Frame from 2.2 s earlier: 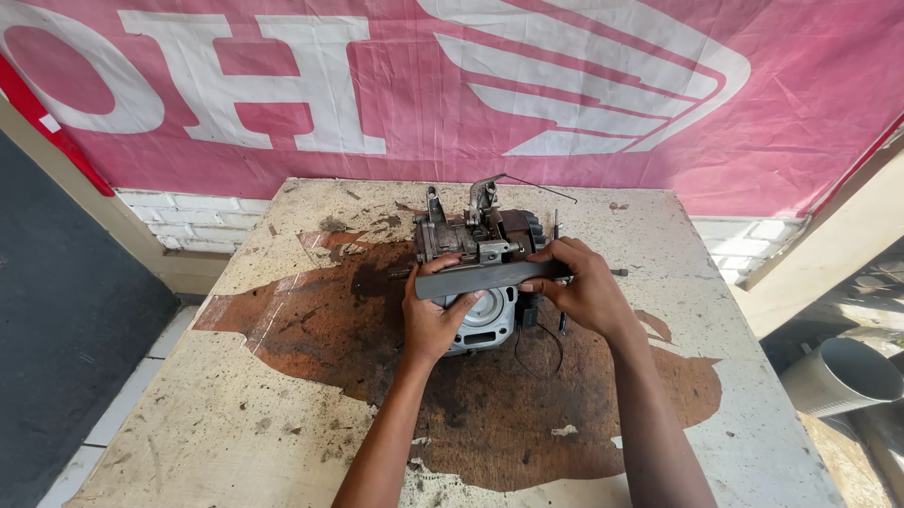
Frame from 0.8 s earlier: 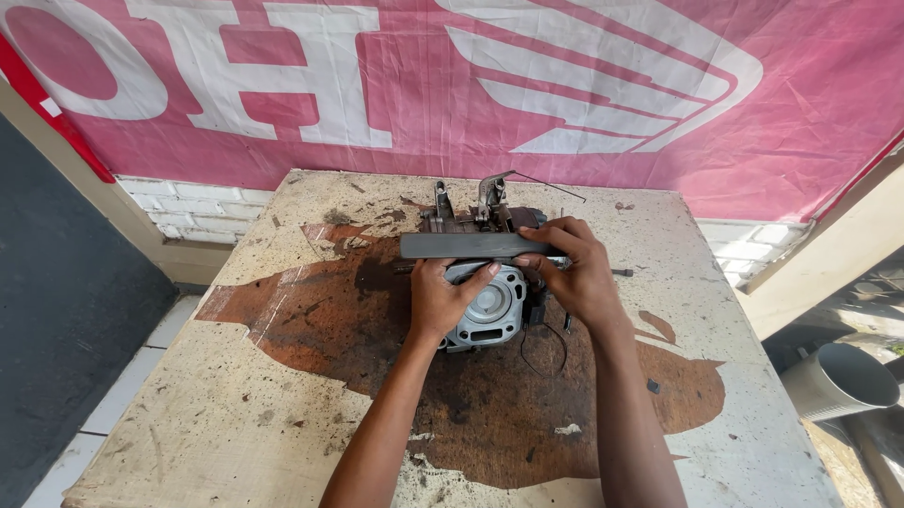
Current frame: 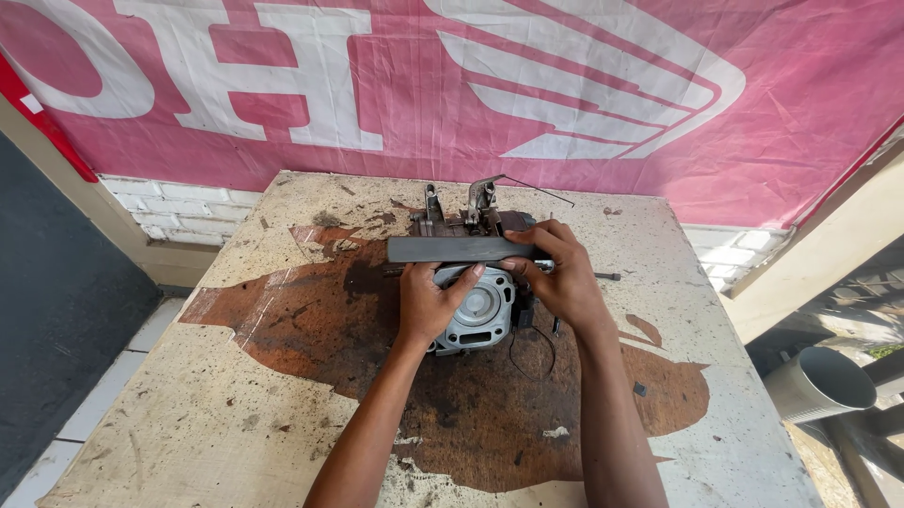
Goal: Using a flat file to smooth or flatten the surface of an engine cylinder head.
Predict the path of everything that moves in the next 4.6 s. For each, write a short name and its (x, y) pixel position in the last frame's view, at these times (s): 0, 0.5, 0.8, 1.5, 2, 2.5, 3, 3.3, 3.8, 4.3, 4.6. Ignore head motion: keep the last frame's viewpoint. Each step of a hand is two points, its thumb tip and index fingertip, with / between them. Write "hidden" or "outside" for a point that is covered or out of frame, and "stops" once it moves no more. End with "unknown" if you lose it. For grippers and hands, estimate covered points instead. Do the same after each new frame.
flat gray metal file: (470, 250) (441, 253) (525, 206) (485, 253) (475, 244) (465, 255) (464, 246) (471, 251) (472, 252) (463, 253) (465, 248)
right hand: (501, 262)/(504, 236) (480, 262)/(481, 238) (548, 239)/(563, 207) (520, 266)/(526, 231) (510, 267)/(516, 233) (508, 262)/(507, 238) (504, 263)/(504, 241) (509, 269)/(507, 242) (508, 264)/(506, 237) (502, 268)/(502, 243) (507, 260)/(506, 238)

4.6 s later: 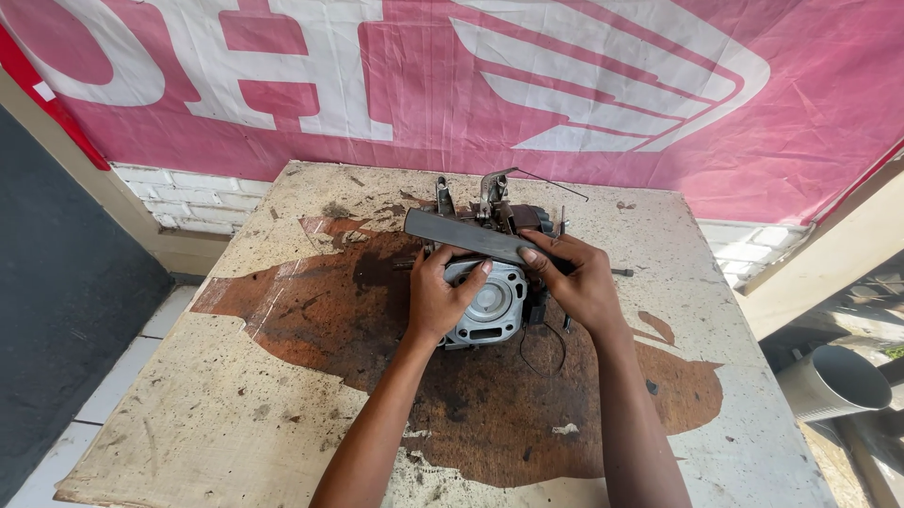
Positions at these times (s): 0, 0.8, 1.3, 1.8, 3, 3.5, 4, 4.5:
flat gray metal file: (483, 241) (503, 245) (489, 241) (496, 245) (485, 227) (462, 233) (479, 237) (498, 230)
right hand: (525, 254)/(524, 233) (544, 253)/(542, 237) (531, 254)/(530, 234) (534, 259)/(533, 239) (524, 244)/(525, 225) (507, 251)/(508, 228) (519, 255)/(518, 234) (537, 253)/(537, 236)

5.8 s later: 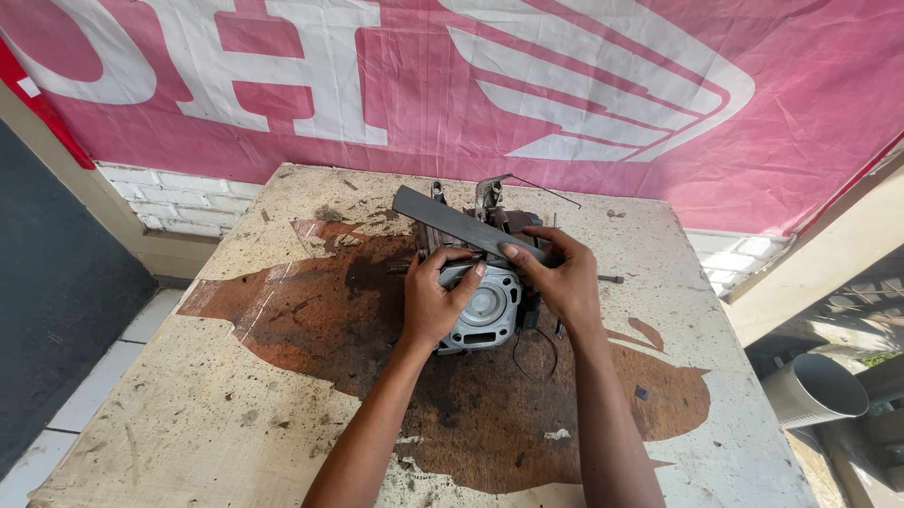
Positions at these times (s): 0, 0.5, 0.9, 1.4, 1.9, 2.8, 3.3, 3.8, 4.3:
flat gray metal file: (472, 230) (475, 235) (466, 237) (488, 242) (483, 246) (465, 256) (476, 256) (494, 252) (485, 248)
left hand: (483, 268)/(472, 261) (481, 268)/(472, 260) (481, 268)/(472, 260) (482, 267)/(472, 260) (482, 268)/(472, 257) (487, 279)/(472, 252) (487, 278)/(473, 255) (491, 285)/(471, 253) (492, 286)/(472, 255)
right hand: (503, 253)/(520, 233) (508, 246)/(537, 225) (505, 245)/(529, 242) (527, 244)/(545, 254) (519, 248)/(546, 253) (495, 263)/(527, 259) (508, 260)/(533, 267) (523, 257)/(549, 266) (514, 254)/(538, 264)

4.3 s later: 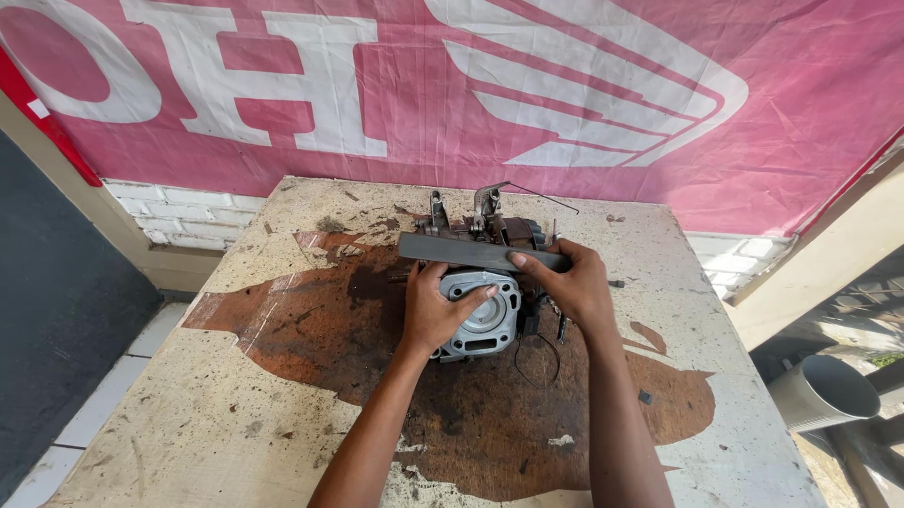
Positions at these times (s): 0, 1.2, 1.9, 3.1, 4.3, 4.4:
flat gray metal file: (483, 255) (455, 257) (477, 258) (476, 256) (486, 250) (462, 259)
right hand: (511, 261)/(535, 270) (488, 265)/(517, 272) (507, 259)/(530, 273) (506, 259)/(531, 266) (520, 257)/(544, 258) (497, 263)/(525, 257)

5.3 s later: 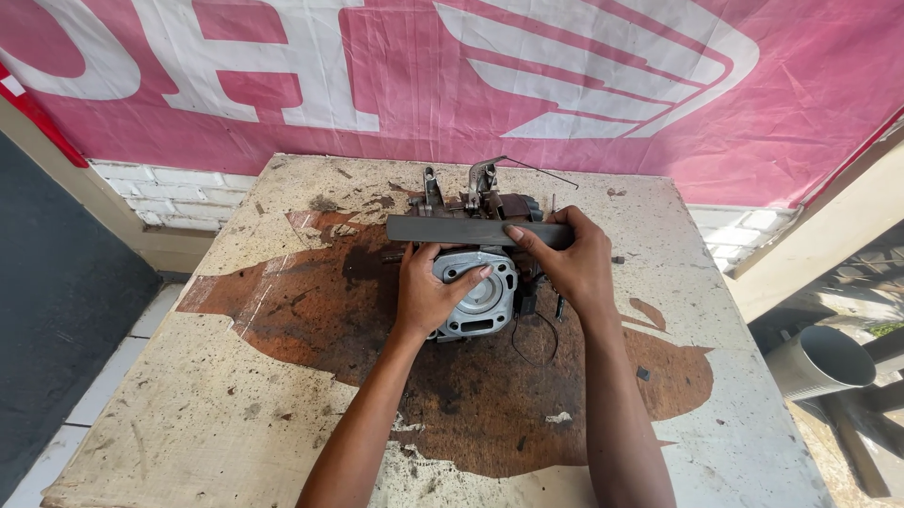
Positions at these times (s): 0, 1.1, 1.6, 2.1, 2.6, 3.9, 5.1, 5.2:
flat gray metal file: (476, 233) (461, 240) (466, 240) (490, 234) (489, 235) (456, 242) (464, 234) (473, 236)
right hand: (509, 233)/(541, 233) (495, 243)/(524, 242) (496, 240)/(527, 236) (524, 234)/(552, 234) (525, 235)/(551, 236) (491, 243)/(522, 239) (500, 236)/(531, 234) (503, 237)/(534, 234)

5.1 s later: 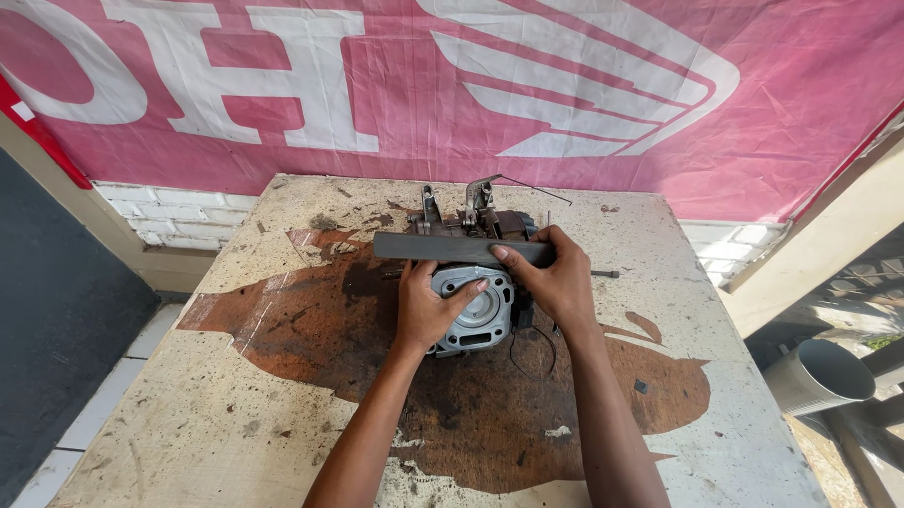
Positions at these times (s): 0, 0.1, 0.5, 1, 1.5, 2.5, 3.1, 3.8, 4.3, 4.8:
flat gray metal file: (460, 250) (469, 252) (470, 251) (486, 247) (463, 250) (480, 243) (467, 246) (479, 248) (459, 251) (462, 253)
right hand: (495, 252)/(525, 249) (498, 253)/(528, 250) (498, 254)/(527, 252) (517, 250)/(545, 250) (499, 250)/(534, 250) (512, 243)/(547, 249) (499, 250)/(529, 251) (515, 250)/(542, 248) (495, 253)/(524, 252) (495, 255)/(521, 250)

